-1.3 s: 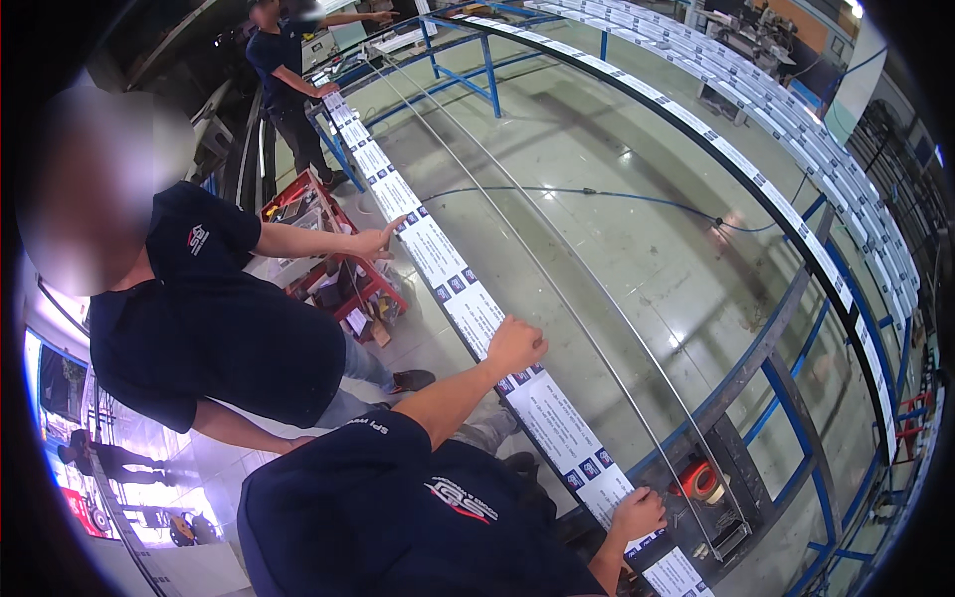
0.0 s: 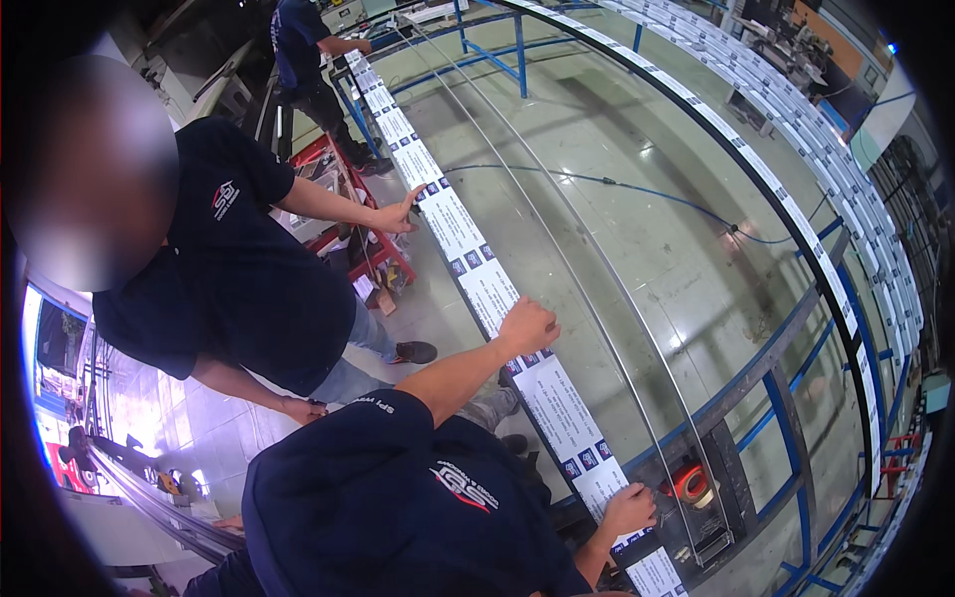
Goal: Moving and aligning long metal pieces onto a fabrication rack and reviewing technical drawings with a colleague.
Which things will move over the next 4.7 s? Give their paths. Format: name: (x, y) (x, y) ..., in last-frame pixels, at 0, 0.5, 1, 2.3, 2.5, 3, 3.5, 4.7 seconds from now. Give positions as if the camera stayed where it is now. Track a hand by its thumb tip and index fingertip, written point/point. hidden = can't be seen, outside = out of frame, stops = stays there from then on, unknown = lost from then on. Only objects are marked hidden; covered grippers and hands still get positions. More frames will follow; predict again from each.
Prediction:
left hand: (557, 328)/(544, 333) (556, 328)/(543, 333) (552, 326)/(539, 328) (555, 314)/(537, 314) (556, 314)/(538, 314) (557, 314)/(539, 314) (556, 315)/(540, 314) (567, 323)/(549, 319)
right hand: (641, 487)/(640, 494) (641, 487)/(640, 493) (638, 485)/(635, 490) (638, 477)/(632, 483) (639, 477)/(632, 483) (639, 477)/(634, 484) (639, 477)/(633, 484) (595, 484)/(621, 494)

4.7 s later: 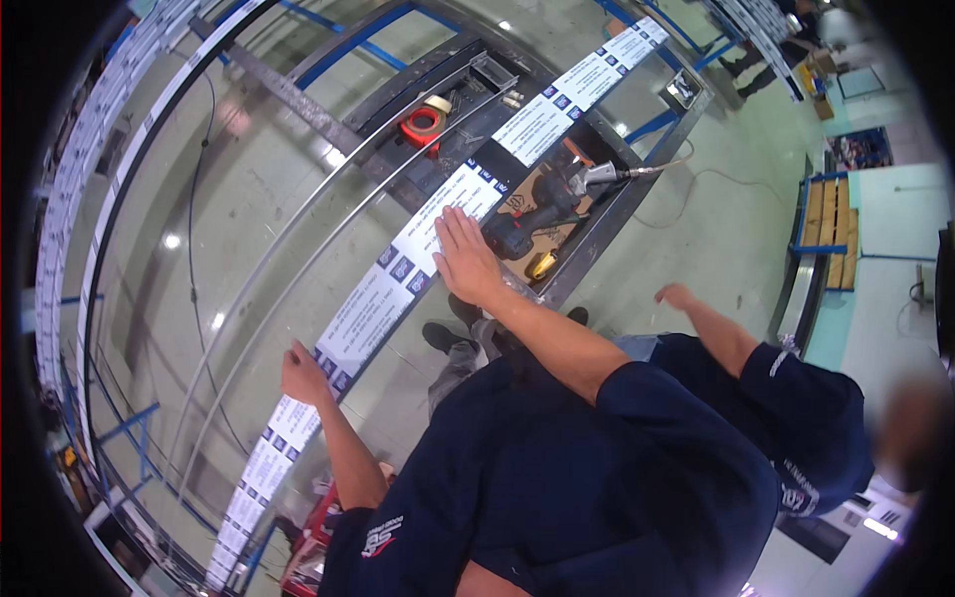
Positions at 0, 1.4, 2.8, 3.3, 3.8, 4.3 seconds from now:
long thin metal rod frame: (291, 281) (291, 281) (314, 259) (304, 314) (308, 300) (344, 266)
left hand: (295, 343)/(302, 357) (586, 396)/(581, 395) (534, 362)/(530, 369) (552, 365)/(553, 373) (530, 341)/(524, 349) (557, 380)/(553, 383)
right hand: (436, 255)/(440, 220) (524, 138)/(513, 105) (489, 81)/(491, 75) (506, 93)/(504, 87) (510, 92)/(511, 88) (498, 99)/(504, 95)

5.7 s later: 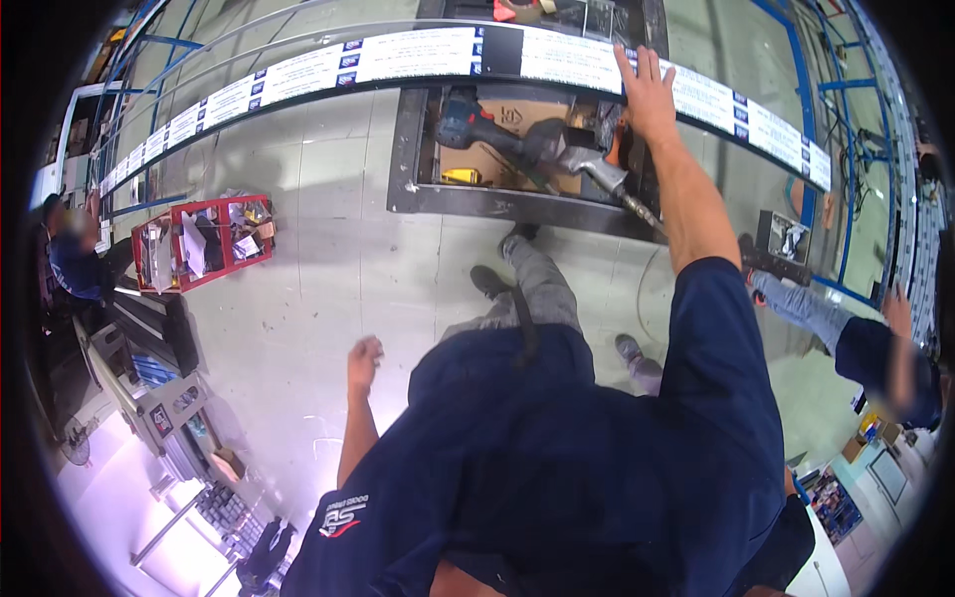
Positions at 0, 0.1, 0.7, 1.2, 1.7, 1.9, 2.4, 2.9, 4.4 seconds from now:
long thin metal rod frame: (328, 30) (328, 30) (346, 28) (275, 51) (265, 62) (267, 59) (270, 63) (273, 61) (305, 51)
left hand: (375, 344)/(377, 340) (390, 364)/(392, 363) (396, 239)/(391, 239) (383, 36)/(369, 26) (376, 35)/(362, 39) (377, 35)/(363, 38) (374, 36)/(360, 51) (370, 34)/(358, 49) (356, 40)/(341, 39)
right hand: (634, 101)/(619, 47) (632, 104)/(621, 47) (606, 31)/(625, 32) (612, 46)/(618, 45) (614, 51)/(621, 47) (614, 49)/(621, 44) (615, 52)/(625, 49) (614, 50)/(623, 46) (608, 54)/(624, 63)

